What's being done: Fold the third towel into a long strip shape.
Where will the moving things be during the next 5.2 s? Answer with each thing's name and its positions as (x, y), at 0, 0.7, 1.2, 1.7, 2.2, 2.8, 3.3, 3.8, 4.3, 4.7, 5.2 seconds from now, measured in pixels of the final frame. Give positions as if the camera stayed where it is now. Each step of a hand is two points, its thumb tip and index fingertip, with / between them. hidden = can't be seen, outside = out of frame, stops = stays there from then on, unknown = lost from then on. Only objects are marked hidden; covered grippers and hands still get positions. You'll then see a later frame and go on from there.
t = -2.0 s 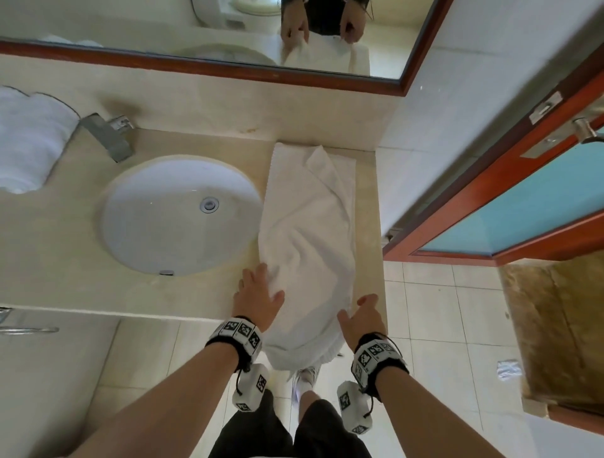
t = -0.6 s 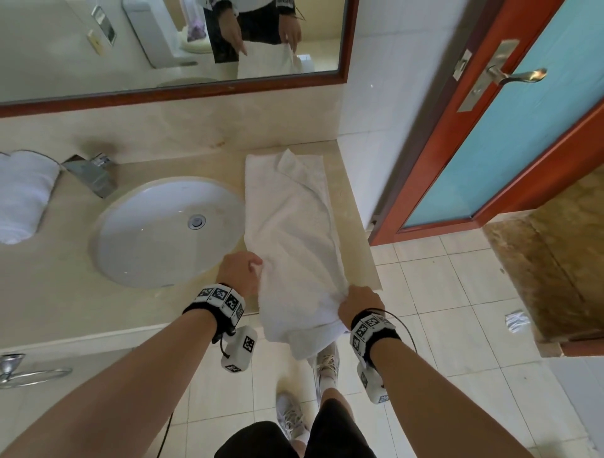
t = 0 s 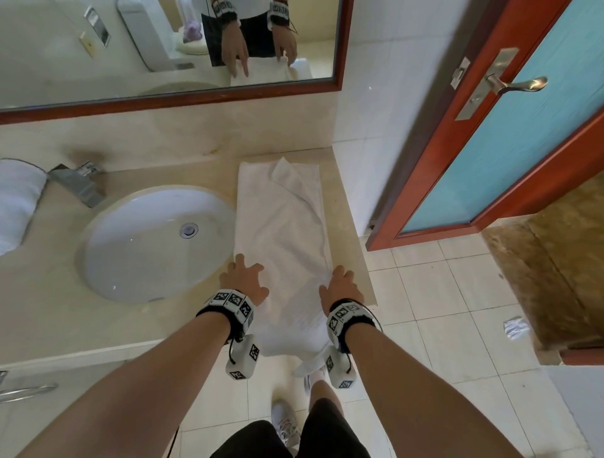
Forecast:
white textured towel: (283, 253) (285, 238) (286, 232) (290, 230) (290, 226) (289, 230) (285, 244) (289, 250) (291, 262) (288, 265) (287, 275)
left hand: (263, 288)/(260, 265) (281, 220)/(266, 194) (285, 216)/(265, 187) (286, 209)/(264, 183) (288, 198)/(267, 175) (282, 197)/(265, 180) (289, 290)/(282, 267) (295, 317)/(287, 276) (278, 311)/(274, 289) (325, 404)/(309, 376) (305, 374)/(310, 364)
right hand: (323, 285)/(337, 273) (300, 208)/(299, 192) (296, 174)/(294, 163) (313, 164)/(323, 168) (314, 156)/(318, 159) (314, 195)/(327, 190) (333, 292)/(344, 287) (316, 337)/(331, 334) (322, 343)/(324, 339) (321, 339)/(319, 343) (314, 391)/(311, 353)

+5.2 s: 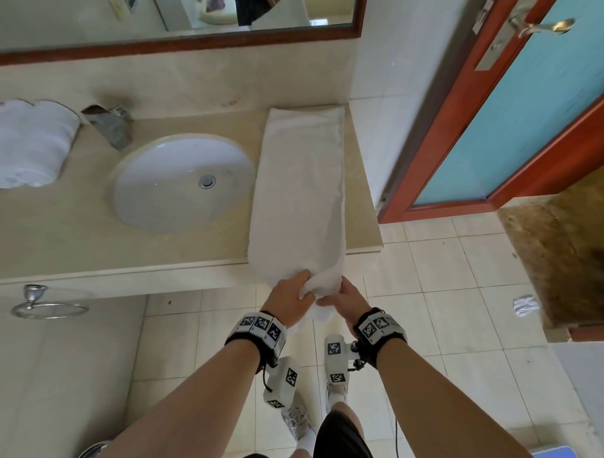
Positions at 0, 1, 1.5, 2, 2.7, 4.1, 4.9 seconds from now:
white textured towel: (298, 206) (303, 216) (305, 221) (306, 224) (305, 227) stops
left hand: (310, 293)/(315, 285) (345, 308)/(352, 308) (291, 307)/(266, 287) (278, 295)/(276, 283) (263, 295)/(277, 299) (274, 313)/(274, 284) (281, 358)/(281, 323)
right hand: (318, 307)/(317, 280) (340, 313)/(337, 296) (342, 301)/(339, 296) (348, 313)/(352, 308) (344, 297)/(354, 296) (309, 319)/(334, 329) (327, 355)/(336, 325)

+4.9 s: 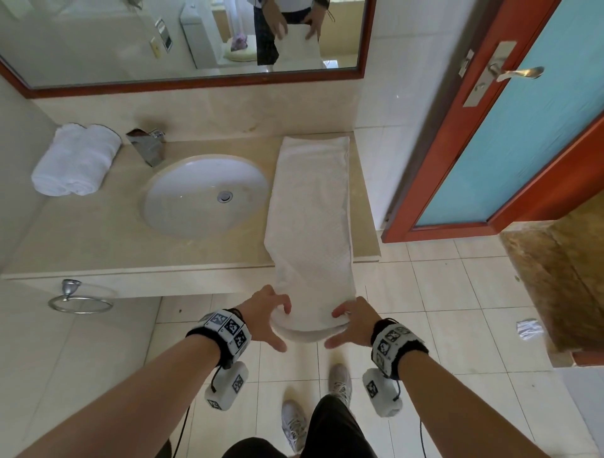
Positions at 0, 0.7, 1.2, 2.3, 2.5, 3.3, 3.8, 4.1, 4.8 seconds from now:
white textured towel: (311, 236) (308, 220) (307, 219) (310, 216) (310, 214) (311, 211) (312, 208) (315, 207) (318, 199)
left hand: (286, 345)/(287, 316) (283, 289)/(290, 271) (286, 286)/(288, 285) (296, 295)/(293, 266) (292, 287)/(301, 265) (293, 299)/(296, 274) (288, 281)/(293, 258) (288, 289)/(301, 256) (300, 275)/(305, 250)
right hand: (327, 345)/(336, 321) (334, 289)/(331, 277) (332, 291)/(327, 285) (334, 300)/(320, 284) (326, 293)/(325, 285) (314, 289)/(327, 268) (313, 280)/(321, 266) (331, 278)/(329, 268) (333, 268)/(333, 262)

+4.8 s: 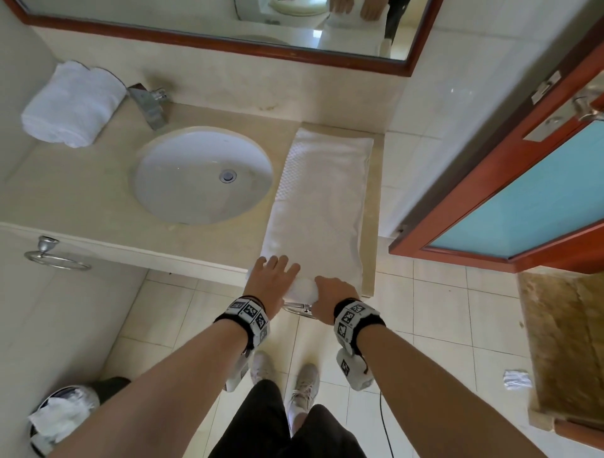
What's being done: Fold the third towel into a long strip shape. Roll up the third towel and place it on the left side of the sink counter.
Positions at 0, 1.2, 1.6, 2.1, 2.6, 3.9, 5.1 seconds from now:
white textured towel: (317, 217) (319, 213) (319, 215) (320, 218) (320, 215) (323, 203) (329, 188)
left hand: (276, 300)/(289, 272) (279, 293)/(296, 267) (284, 292)/(298, 264) (287, 288)/(299, 266) (290, 279)/(301, 255) (291, 251)/(301, 231) (300, 225)/(314, 201)
right hand: (314, 301)/(317, 293) (315, 291)/(320, 282) (318, 290)/(321, 279) (322, 291)/(322, 269) (320, 293)/(324, 266) (319, 259)/(327, 240) (333, 234)/(338, 212)

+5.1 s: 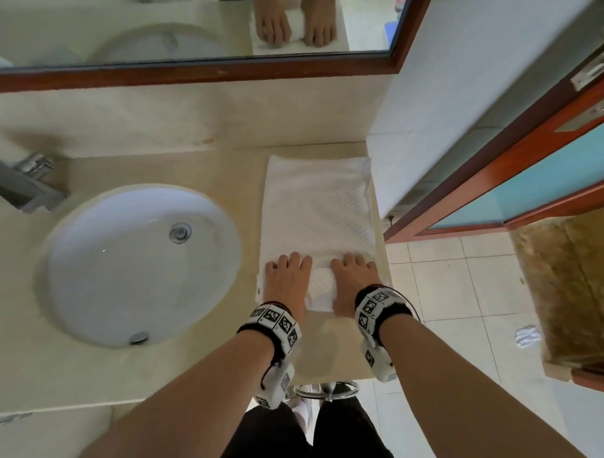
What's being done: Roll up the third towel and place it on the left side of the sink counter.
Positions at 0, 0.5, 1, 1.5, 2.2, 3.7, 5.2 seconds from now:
white textured towel: (317, 241) (315, 227) (316, 221) (314, 211) (313, 208) (313, 200) (314, 231)
left hand: (294, 302)/(304, 265) (296, 288)/(300, 248) (291, 273)/(298, 244) (299, 257)/(300, 225) (300, 247)/(301, 217) (301, 226)/(308, 194) (296, 255)/(299, 226)
right hand: (338, 304)/(336, 268) (335, 280)/(325, 259) (335, 267)/(331, 240) (335, 249)/(326, 223) (331, 239)/(326, 216) (341, 222)/(335, 201) (335, 262)/(333, 243)

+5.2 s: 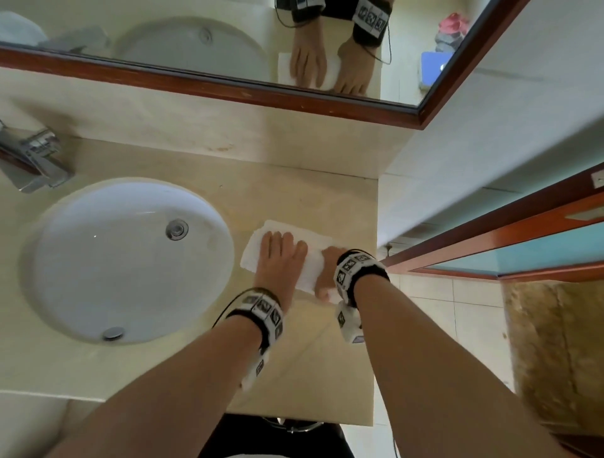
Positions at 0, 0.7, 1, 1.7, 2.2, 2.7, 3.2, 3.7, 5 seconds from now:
white textured towel: (308, 263) (305, 275) (308, 270) (311, 257) (290, 277) (215, 271) outside outside outside
left hand: (285, 283)/(294, 254) (293, 287)/(300, 255) (301, 269)/(305, 244) (294, 278)/(306, 240) (274, 290)/(301, 258) (189, 269)/(208, 217) outside outside outside/(9, 130)
right hand: (323, 300)/(325, 278) (328, 298)/(327, 272) (327, 289)/(331, 266) (323, 277)/(328, 251) (305, 329)/(323, 283) (222, 325)/(252, 292) outside/(19, 306) outside outside

